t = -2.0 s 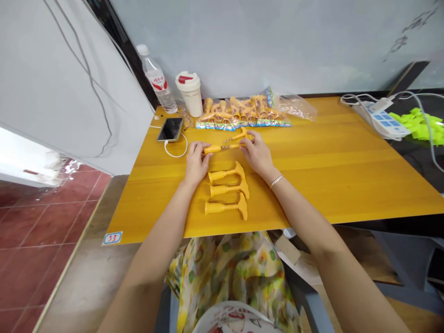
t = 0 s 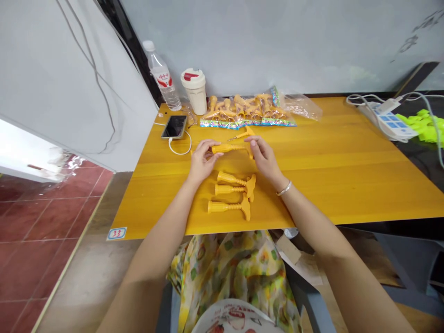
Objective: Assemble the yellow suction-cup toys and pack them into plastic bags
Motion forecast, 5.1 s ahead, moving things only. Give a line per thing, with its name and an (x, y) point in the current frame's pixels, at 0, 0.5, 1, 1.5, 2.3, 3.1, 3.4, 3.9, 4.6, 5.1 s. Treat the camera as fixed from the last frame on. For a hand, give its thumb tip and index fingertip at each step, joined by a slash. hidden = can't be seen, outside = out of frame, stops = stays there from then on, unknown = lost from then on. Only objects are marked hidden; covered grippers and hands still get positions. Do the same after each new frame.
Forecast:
yellow T-handled toy: (231, 148) (232, 152) (227, 147) (229, 158) stops
yellow T-handled toy: (244, 133) (244, 133) (244, 133) (244, 133) (244, 133) (244, 133) (244, 134) (248, 130) (226, 143) (225, 144)
yellow plastic sleeve: hidden hidden hidden (194, 155) (194, 155) (194, 155) (201, 155) (201, 144) (212, 148) (206, 147)
left hand: (223, 153)/(219, 146) (224, 156)/(221, 149) (218, 153)/(214, 147) (220, 162)/(219, 155) (221, 160)/(218, 148) (227, 168)/(223, 165) (202, 157)/(199, 146) (203, 150)/(202, 140) (215, 151)/(215, 144) (214, 150)/(211, 143)
right hand: (249, 144)/(243, 139) (246, 143)/(246, 163) (256, 136)/(252, 156) (241, 167)/(238, 154) (239, 169)/(235, 154) (243, 160)/(241, 152) (249, 139)/(249, 127) (250, 134)/(248, 130) (231, 144)/(229, 138) (231, 150)/(227, 136)

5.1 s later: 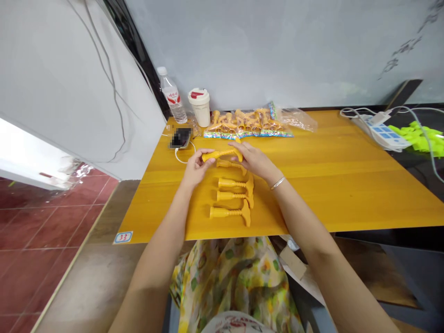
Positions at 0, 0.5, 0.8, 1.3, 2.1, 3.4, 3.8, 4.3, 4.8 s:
yellow T-handled toy: (231, 213) (231, 213) (231, 213) (231, 213) (231, 213) (231, 213) (225, 213) (232, 190) (236, 191)
yellow T-handled toy: (235, 196) (235, 196) (235, 196) (235, 196) (235, 196) (235, 196) (221, 196) (227, 179) (239, 179)
yellow T-handled toy: (236, 184) (236, 184) (236, 184) (236, 184) (236, 184) (236, 184) (236, 184) (231, 164) (235, 164)
yellow T-handled toy: (232, 165) (232, 165) (232, 165) (232, 165) (232, 165) (224, 162) (232, 154) stops
yellow T-handled toy: (226, 154) (227, 160) (219, 153) (223, 157) (237, 149) (230, 147) stops
yellow plastic sleeve: (210, 156) (210, 161) (202, 156) (208, 160) (228, 148) hidden hidden hidden hidden
left hand: (216, 159)/(213, 152) (219, 161)/(217, 158) (209, 153)/(205, 152) (216, 159)/(210, 157) unknown
right hand: (232, 159)/(228, 146) (237, 141)/(232, 168) (229, 152)/(226, 148) (233, 143)/(235, 166) (247, 147)/(246, 153) (219, 172)/(218, 158) (213, 207)/(216, 182) (221, 185)/(219, 167) (243, 153)/(243, 142)

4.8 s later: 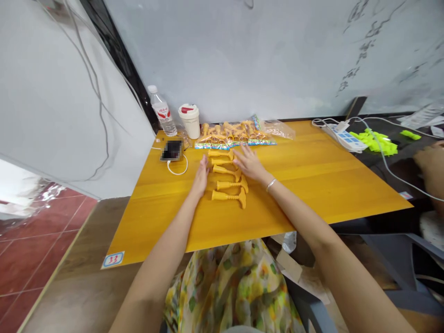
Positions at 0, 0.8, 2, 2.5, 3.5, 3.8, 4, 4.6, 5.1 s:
yellow T-handled toy: (230, 197) (230, 197) (224, 200) (226, 203) (219, 205) (210, 205) (212, 207) (213, 211) (223, 214)
clear plastic bag: (275, 129) (271, 127) hidden (162, 211) (173, 208) (164, 213) (167, 215) (169, 215) (171, 209)
right hand: (234, 161)/(233, 151) (258, 140)/(260, 129) (241, 197)/(233, 191) (239, 215)/(233, 202) (229, 225)/(224, 212) (213, 223)/(211, 210) (219, 225)/(216, 214) (221, 225)/(219, 216) (233, 229)/(230, 219)

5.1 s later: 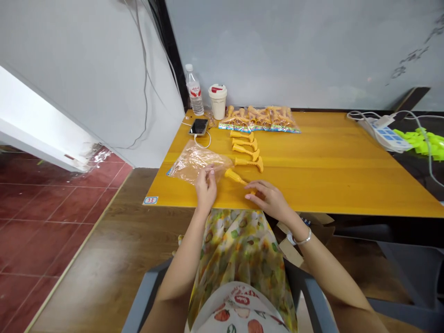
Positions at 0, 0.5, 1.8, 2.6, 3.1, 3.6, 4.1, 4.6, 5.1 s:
yellow T-handled toy: (239, 179) (223, 172) (198, 174) stops
yellow T-handled toy: (249, 163) (249, 163) (247, 162) (244, 177) (213, 166) (209, 171) (206, 168) stops
clear plastic bag: (199, 164) (203, 162) (200, 173) (203, 171) (205, 170) (207, 170) stops
left hand: (212, 172)/(215, 172) (222, 181)/(227, 178) (237, 181)/(233, 170) (230, 177)/(234, 164) (234, 183)/(240, 168) (234, 181)/(237, 165) (237, 182)/(242, 168) stops
right hand: (245, 195)/(243, 189) (227, 190)/(228, 183) (257, 167)/(253, 159) (251, 193)/(248, 188) (229, 178)/(226, 174) (231, 185)/(221, 179) (228, 182)/(218, 174) (232, 184)/(220, 174) (247, 172)/(241, 173)

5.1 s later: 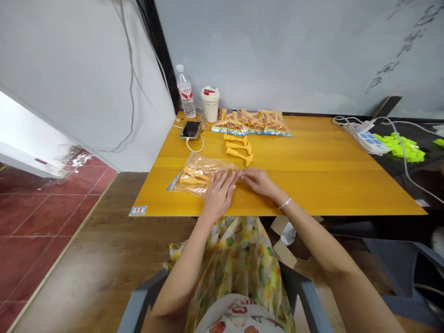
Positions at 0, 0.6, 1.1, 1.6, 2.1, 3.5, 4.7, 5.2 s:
yellow T-handled toy: (239, 154) (243, 157) (244, 182) (215, 169) (217, 164) (222, 162) hidden hidden
clear plastic bag: (204, 176) (206, 174) (203, 176) (204, 176) (208, 171) (218, 168) (222, 174) (218, 177)
left hand: (233, 187)/(235, 173) (236, 187)/(236, 177) (230, 183)/(232, 168) (231, 186)/(238, 172) (235, 189)/(240, 173) (241, 194)/(242, 179) (245, 186)/(251, 182) (246, 190)/(241, 174)
right hand: (243, 177)/(236, 177) (247, 170)/(245, 168) (252, 198)/(249, 195) (231, 182)/(227, 176) (235, 176)/(230, 170) (238, 148)/(234, 138) (235, 184)/(229, 175) (227, 193)/(219, 180)

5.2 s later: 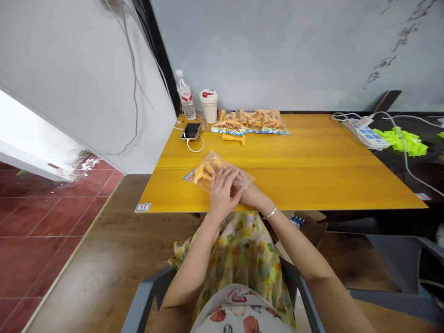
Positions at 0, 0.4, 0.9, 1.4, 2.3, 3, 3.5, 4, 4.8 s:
yellow T-handled toy: (234, 138) (234, 138) (229, 137) (266, 156) hidden hidden hidden hidden hidden
clear plastic bag: (216, 174) (216, 172) (215, 169) (215, 170) (212, 174) (217, 175) (232, 175) (232, 164) (235, 166)
left hand: (243, 186)/(238, 171) (235, 184)/(234, 171) (240, 183)/(237, 173) (236, 177)/(236, 170) (239, 178)/(240, 165) (251, 188)/(249, 172) (229, 173)/(230, 161) (225, 147)/(224, 148) (228, 151)/(228, 151)
right hand: (226, 189)/(217, 177) (250, 159)/(251, 166) (228, 140)/(222, 133) (269, 155)/(274, 145) (234, 175)/(236, 170) (238, 173)/(240, 157) (252, 161)/(251, 162) (253, 149)/(251, 151) (249, 154)/(249, 155)

